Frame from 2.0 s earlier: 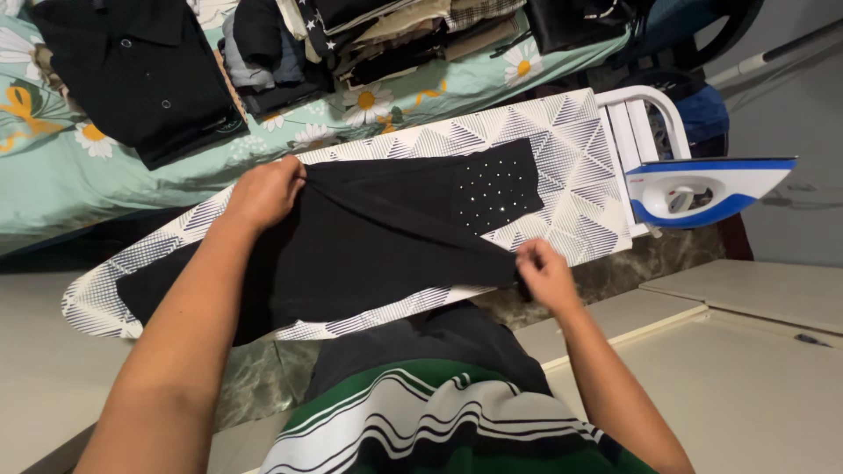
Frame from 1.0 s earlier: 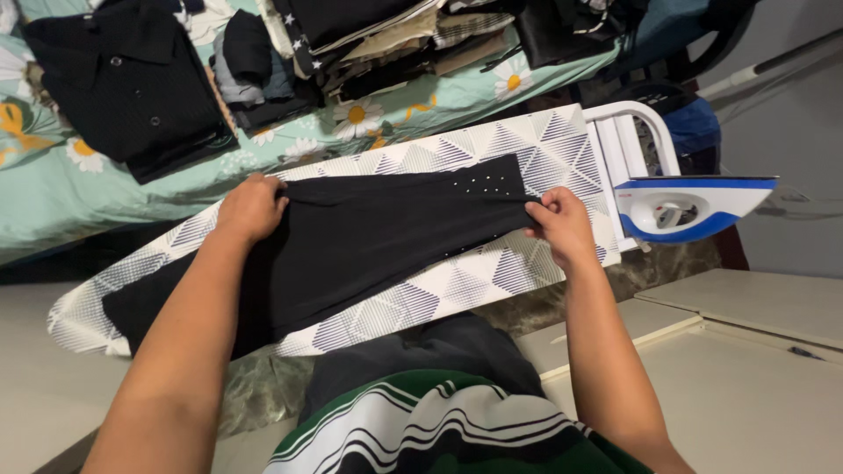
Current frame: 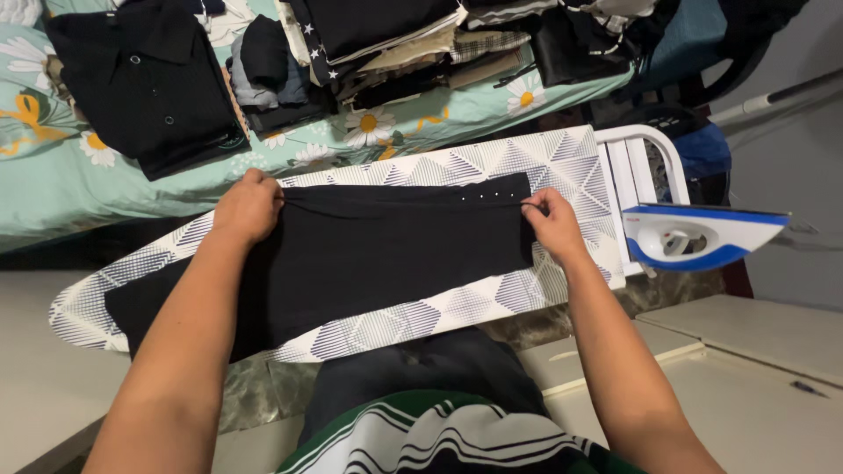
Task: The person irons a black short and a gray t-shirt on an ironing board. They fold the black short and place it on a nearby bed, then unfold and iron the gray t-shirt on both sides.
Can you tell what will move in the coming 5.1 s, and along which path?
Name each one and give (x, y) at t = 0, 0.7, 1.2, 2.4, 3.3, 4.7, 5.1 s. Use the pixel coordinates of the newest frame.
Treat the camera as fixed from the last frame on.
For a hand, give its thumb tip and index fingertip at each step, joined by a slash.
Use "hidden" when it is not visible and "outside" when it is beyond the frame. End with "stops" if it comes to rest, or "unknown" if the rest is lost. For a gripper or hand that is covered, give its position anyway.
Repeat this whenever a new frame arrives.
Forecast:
black shorts: (329, 257) (326, 256) (331, 254) (356, 253) (315, 261) (338, 254) (343, 256)
left hand: (279, 203)/(278, 195) (309, 202)/(301, 180) (488, 224)/(488, 207) (525, 210)/(526, 200) (386, 213)/(370, 193) (166, 325)/(148, 340) (151, 336)/(156, 349)
right hand: (524, 209)/(530, 205) (512, 187)/(519, 184) (507, 199)/(499, 193) (516, 244)/(531, 237) (498, 228)/(520, 201) (537, 222)/(560, 222) (542, 222)/(565, 219)

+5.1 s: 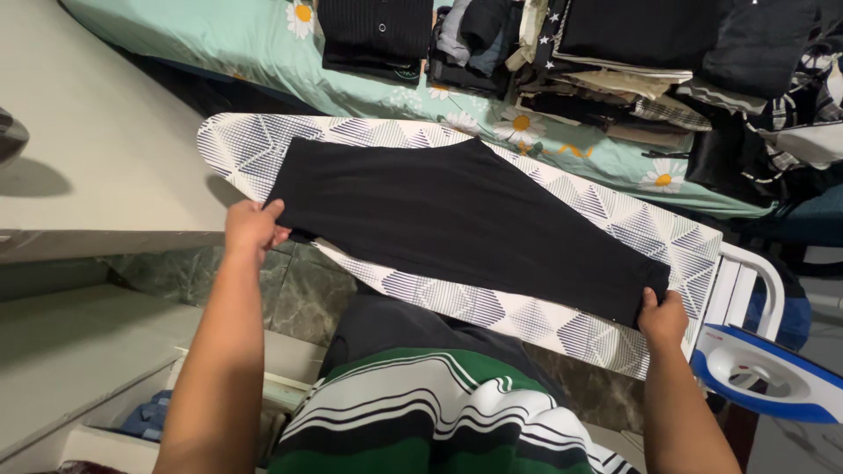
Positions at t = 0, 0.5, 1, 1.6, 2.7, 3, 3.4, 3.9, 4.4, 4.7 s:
black shorts: (468, 221) (467, 220) (472, 235) (469, 235) (467, 226) (472, 233) (469, 239) (478, 245) (462, 243) (409, 219)
left hand: (280, 200)/(275, 213) (294, 198)/(284, 195) (281, 221)/(275, 210) (327, 163)/(318, 143) (444, 178)/(441, 140) (477, 194)/(484, 156) (486, 176)/(491, 168) (471, 209)/(476, 186) (478, 217)/(473, 183) (448, 172)/(451, 183)
right hand: (646, 285)/(666, 293) (648, 283)/(670, 289) (666, 302)/(683, 310) (547, 213)/(571, 196) (641, 290)/(677, 287) (650, 309)/(680, 316) (645, 305)/(658, 309) (639, 300)/(656, 301) (592, 253)/(602, 230) (421, 208)/(437, 182)

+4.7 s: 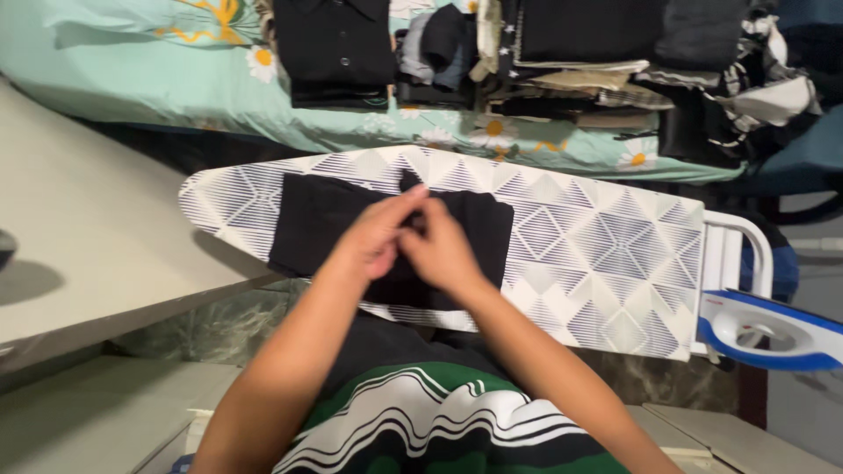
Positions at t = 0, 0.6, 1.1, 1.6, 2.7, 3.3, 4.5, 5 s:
black shorts: (389, 244) (374, 241) (375, 239) (324, 212) (313, 228) (315, 234) (335, 81) (349, 22)
left hand: (420, 194)/(425, 202) (274, 204)/(257, 186) (405, 256)/(388, 204) (281, 206)/(301, 194) (267, 263)/(253, 264) (298, 247)/(258, 232) (313, 61)/(310, 53) (309, 42)/(303, 40)
right hand: (399, 231)/(411, 203) (457, 236)/(483, 219) (450, 247)/(477, 222) (307, 238)/(308, 187) (340, 295)/(313, 263) (361, 314)/(351, 274) (488, 250)/(494, 236) (488, 232)/(495, 222)

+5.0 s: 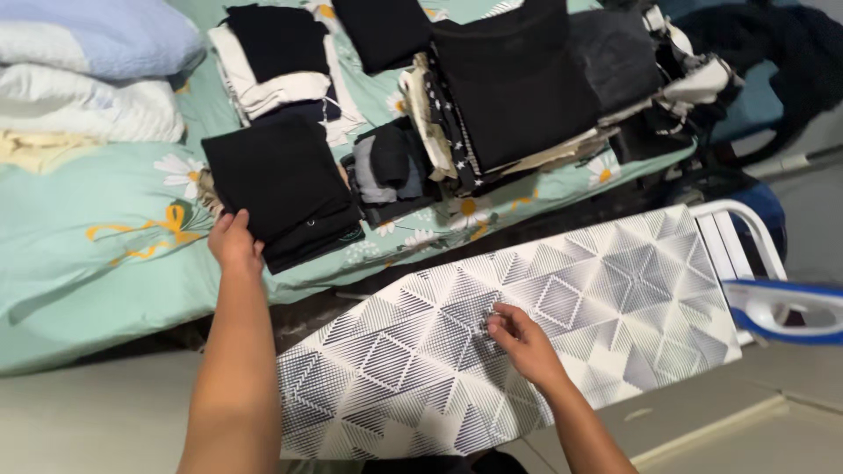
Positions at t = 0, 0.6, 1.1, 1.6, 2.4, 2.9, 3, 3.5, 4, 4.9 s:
black shorts: (274, 178) (269, 199) stops
gray t-shirt: hidden hidden hidden (666, 256) (666, 256) (676, 276) (688, 277) outside (828, 384) (750, 443)
left hand: (245, 212)/(238, 209) (472, 311)/(469, 305) (669, 402)/(658, 387) (747, 402)/(730, 390) (788, 357)/(765, 347) (799, 346)/(777, 339) (799, 345)/(776, 338) (825, 340)/(810, 308) outside (742, 441)/(737, 429)
right hand: (492, 327)/(493, 307) (596, 361)/(590, 347) (707, 382)/(702, 373) (727, 379)/(719, 371) (686, 322)/(685, 310) (662, 306)/(663, 295) (674, 296)/(675, 290) outside (770, 376)/(748, 354) (766, 418)/(735, 410)

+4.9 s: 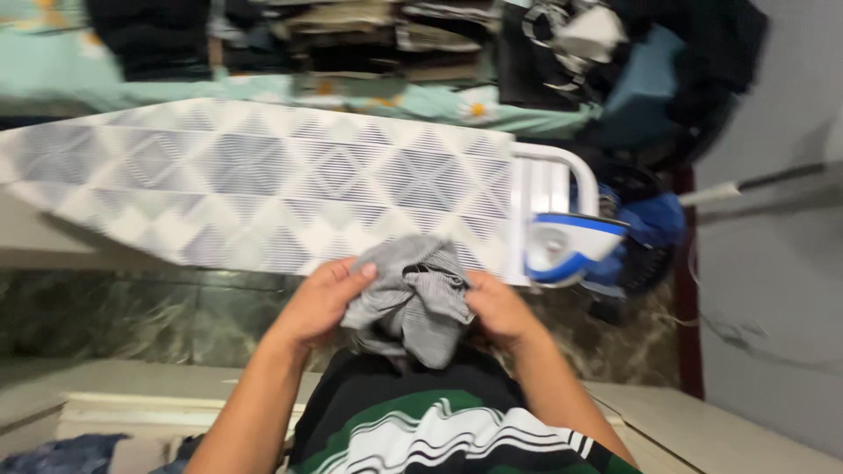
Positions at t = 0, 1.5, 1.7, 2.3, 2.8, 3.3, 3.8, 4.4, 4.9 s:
gray t-shirt: (411, 300) (255, 211) (259, 223) (247, 223) (234, 183) (278, 193) (307, 226) (300, 229) (297, 184)
left hand: (373, 268)/(395, 274) (178, 184)/(151, 134) (169, 174)/(153, 136) (203, 188)/(223, 183) (124, 92)/(161, 100) (231, 178)/(261, 179) (232, 202)/(228, 193) (248, 183)/(268, 184) (167, 130)/(157, 111)
right hand: (453, 295)/(432, 282) (334, 165)/(317, 161) (332, 178)/(325, 173) (239, 197)/(260, 150) (290, 155)/(270, 160) (299, 126)/(266, 124) (388, 197)/(406, 193) (342, 186)/(344, 190) (446, 153)/(447, 152)

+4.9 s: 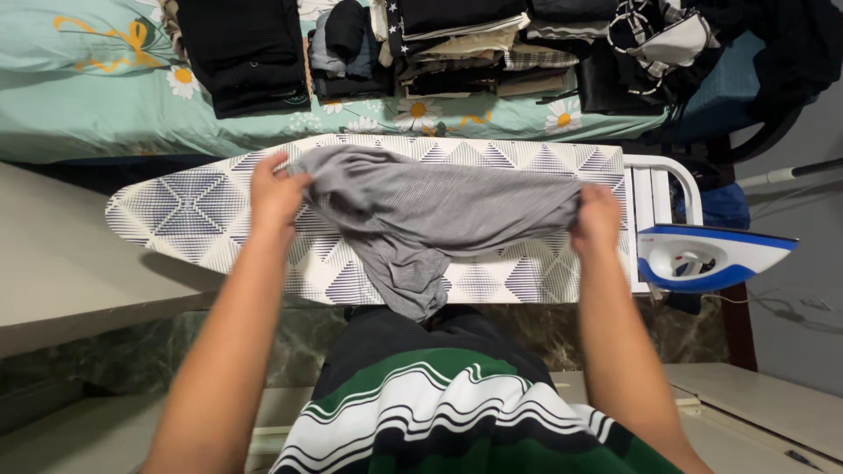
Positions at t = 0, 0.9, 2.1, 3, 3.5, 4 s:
gray t-shirt: (428, 217) (422, 186) (408, 221) (407, 162) (393, 153) (352, 184)
left hand: (311, 175)/(290, 153) (258, 171)/(281, 160) (483, 239)/(470, 204) (395, 111)/(370, 99) (273, 43)/(257, 53) (202, 70)/(211, 88)
right hand: (585, 181)/(581, 179) (589, 160)/(576, 158) (515, 268)/(522, 250) (532, 158)/(513, 148) (587, 124)/(566, 124) (464, 191)/(474, 175)

